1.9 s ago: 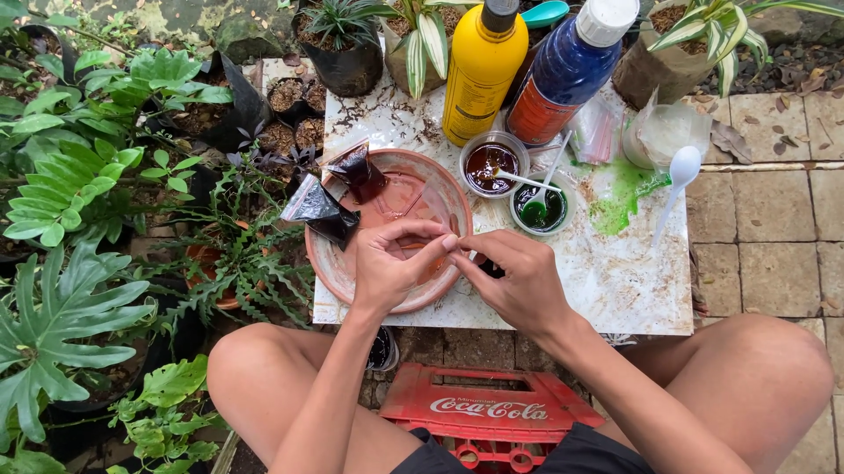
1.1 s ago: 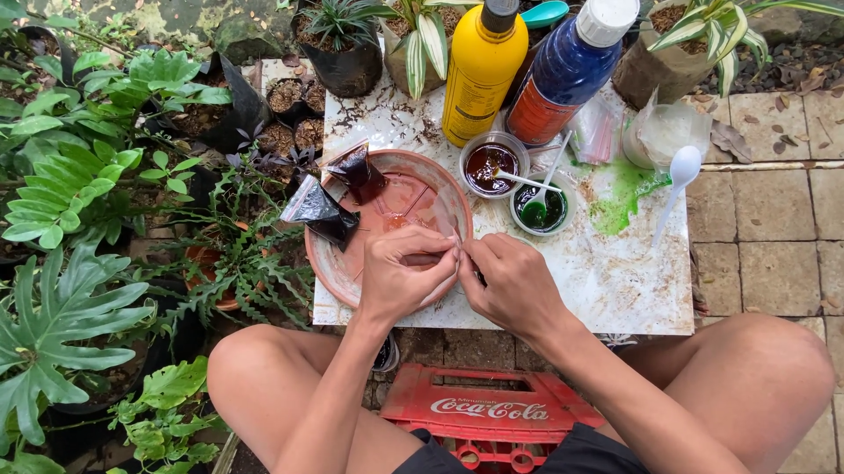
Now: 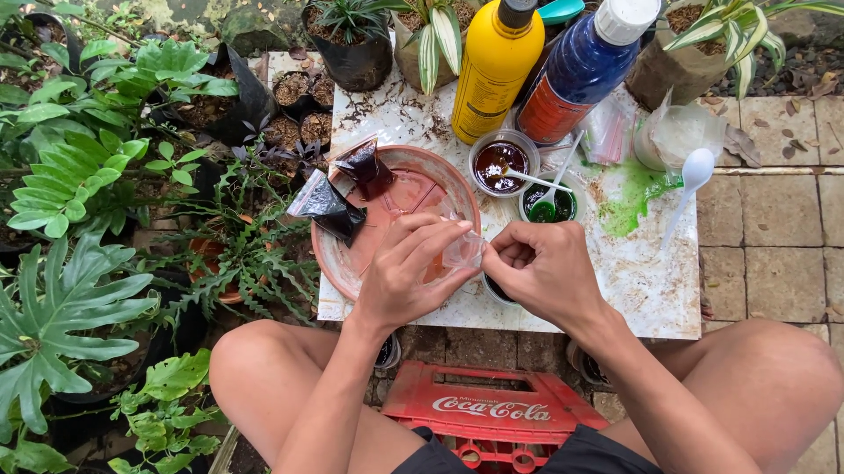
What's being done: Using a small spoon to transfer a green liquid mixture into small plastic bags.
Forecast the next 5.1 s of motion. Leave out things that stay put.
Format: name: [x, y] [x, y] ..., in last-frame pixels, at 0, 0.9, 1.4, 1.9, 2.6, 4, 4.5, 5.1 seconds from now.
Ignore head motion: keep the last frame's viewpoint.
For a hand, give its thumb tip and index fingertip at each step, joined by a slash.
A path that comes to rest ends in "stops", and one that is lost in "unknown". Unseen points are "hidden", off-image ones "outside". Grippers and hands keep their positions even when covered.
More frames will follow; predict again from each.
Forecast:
small clear zip bag: [463, 250] [450, 239] [444, 233] [433, 217] [429, 216] [446, 222] [460, 233] [448, 226]
left hand: [473, 261]/[473, 224] [463, 241]/[428, 188] [444, 231]/[405, 178] [420, 213]/[403, 204] [428, 217]/[406, 207] [421, 229]/[413, 225] [435, 252]/[427, 245] [423, 234]/[415, 227]
right hand: [486, 248]/[490, 263] [463, 261]/[487, 271] [444, 286]/[485, 238] [460, 286]/[495, 191] [528, 229]/[490, 233] [494, 250]/[488, 260] [508, 219]/[503, 225] [486, 252]/[482, 240]

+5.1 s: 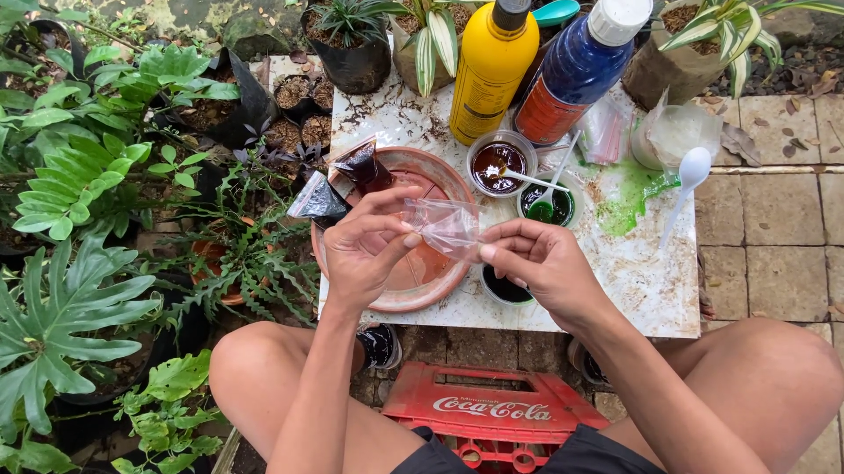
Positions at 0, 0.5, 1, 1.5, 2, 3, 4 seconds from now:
small clear zip bag: [444, 226] [450, 228] [449, 225] [461, 232] [465, 232] [470, 239] [455, 203]
left hand: [419, 234]/[412, 227] [424, 232]/[417, 225] [432, 239]/[423, 231] [433, 251]/[425, 242] [433, 254]/[426, 245] [448, 259]/[440, 250] [453, 245]/[448, 245]
right hand: [483, 252]/[480, 240] [483, 261]/[482, 216] [505, 229]/[494, 221] [506, 215]/[503, 217] [503, 224]/[510, 219] [505, 233]/[519, 207] [491, 230]/[500, 201]

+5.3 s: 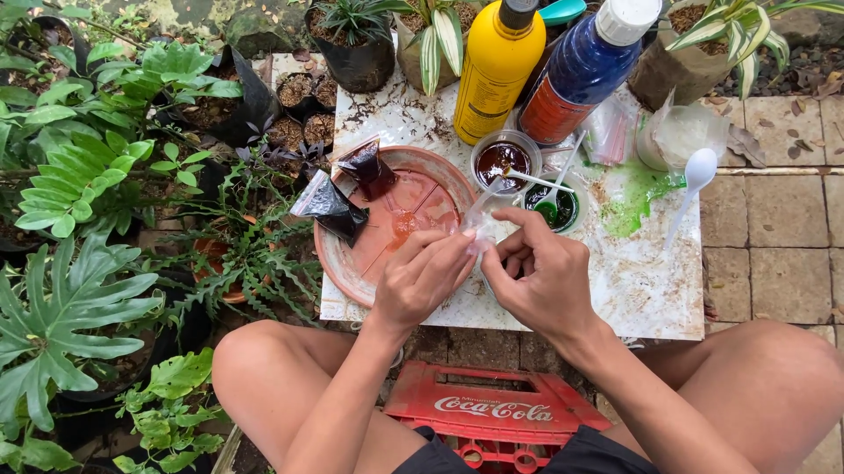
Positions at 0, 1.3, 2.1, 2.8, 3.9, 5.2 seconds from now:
small clear zip bag: [481, 217] [495, 237] [471, 220] [454, 239] [437, 229] [454, 246]
left hand: [476, 245]/[483, 239] [461, 249]/[458, 224] [439, 227]/[405, 184] [473, 248]/[440, 211] [414, 205]/[407, 226] [469, 254]/[446, 255]
right hand: [490, 244]/[492, 220] [529, 201]/[527, 206] [546, 189]/[531, 184] [483, 237]/[478, 236] [472, 251]/[486, 181] [475, 244]/[472, 238]

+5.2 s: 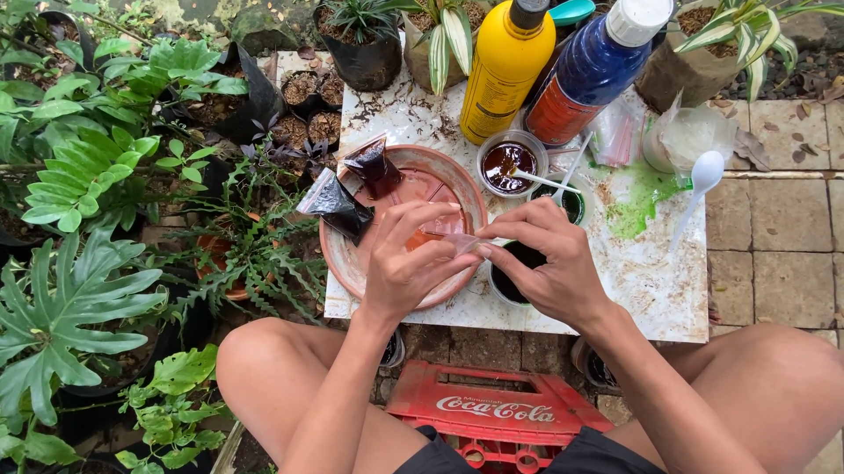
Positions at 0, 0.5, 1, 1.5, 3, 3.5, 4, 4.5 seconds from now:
small clear zip bag: [460, 245] [465, 218] [470, 215] [472, 215] [444, 211] [450, 218] stops
clear plastic spoon: [546, 299] [546, 299] [546, 299] [546, 299] [546, 299] [556, 254] [545, 259] [562, 262]
left hand: [476, 253]/[452, 254] [471, 239]/[414, 193] [483, 237]/[452, 201] [483, 236]/[449, 196] [445, 213]/[431, 197] [455, 223]/[442, 207] [464, 223]/[451, 201] [456, 232]/[448, 210]
right hand: [481, 243]/[479, 238] [507, 214]/[507, 212] [500, 221]/[495, 217] [504, 220]/[499, 217] [544, 331]/[564, 294] [561, 257]/[566, 248] [548, 250]/[548, 243] [564, 253]/[563, 252]

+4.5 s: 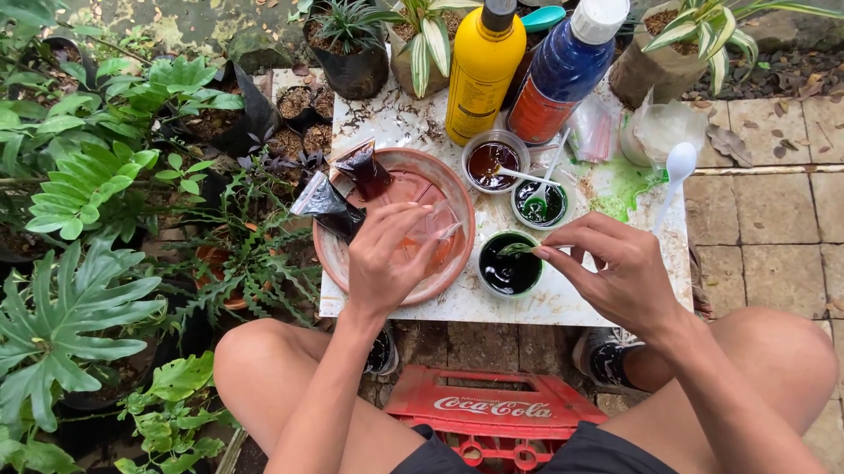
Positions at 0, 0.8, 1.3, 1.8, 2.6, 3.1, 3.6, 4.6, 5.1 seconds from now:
small clear zip bag: [435, 224] [452, 237] [441, 241] [437, 237] [444, 236] [446, 238] [449, 235] [455, 238] [449, 247]
left hand: [440, 232]/[431, 210] [458, 241]/[454, 226] [439, 250]/[440, 229] [429, 243]/[428, 224] [439, 241]/[440, 223] [440, 242]/[443, 221] [444, 239]/[450, 207] [460, 247]/[457, 192] [462, 260]/[458, 198]
right hand: [543, 246]/[541, 246] [583, 221]/[575, 226] [572, 215]/[564, 222] [558, 224]/[553, 233] [567, 219]/[560, 231] [591, 210]/[582, 219] [585, 211]/[577, 222] stops

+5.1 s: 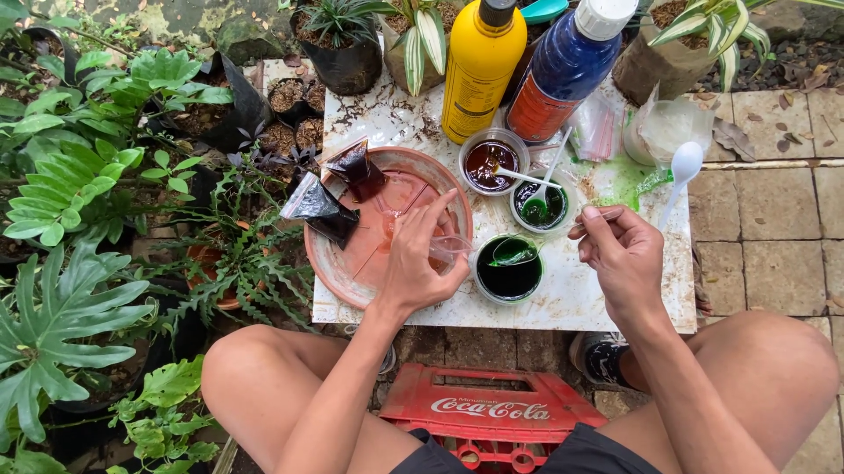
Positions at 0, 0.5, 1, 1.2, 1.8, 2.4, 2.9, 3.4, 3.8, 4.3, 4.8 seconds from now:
small clear zip bag: [447, 248] [441, 239] [440, 234] [439, 232] [445, 237] [456, 255] [461, 243] [472, 242] [480, 247] [475, 233] [473, 238]
left hand: [461, 260]/[456, 196] [450, 253]/[445, 194] [448, 246]/[445, 188] [449, 246]/[445, 191] [451, 251]/[452, 196] [465, 264]/[470, 207] [469, 254]/[452, 204] [464, 245]/[458, 219] [479, 262]/[479, 230] [485, 260]/[487, 243] [481, 256]/[486, 256]
right hand: [587, 210]/[580, 219] [566, 219]/[561, 226] [546, 228]/[547, 234] [545, 229]/[551, 231] [522, 245]/[542, 213] [485, 262]/[484, 254] [492, 258]/[490, 259] stops

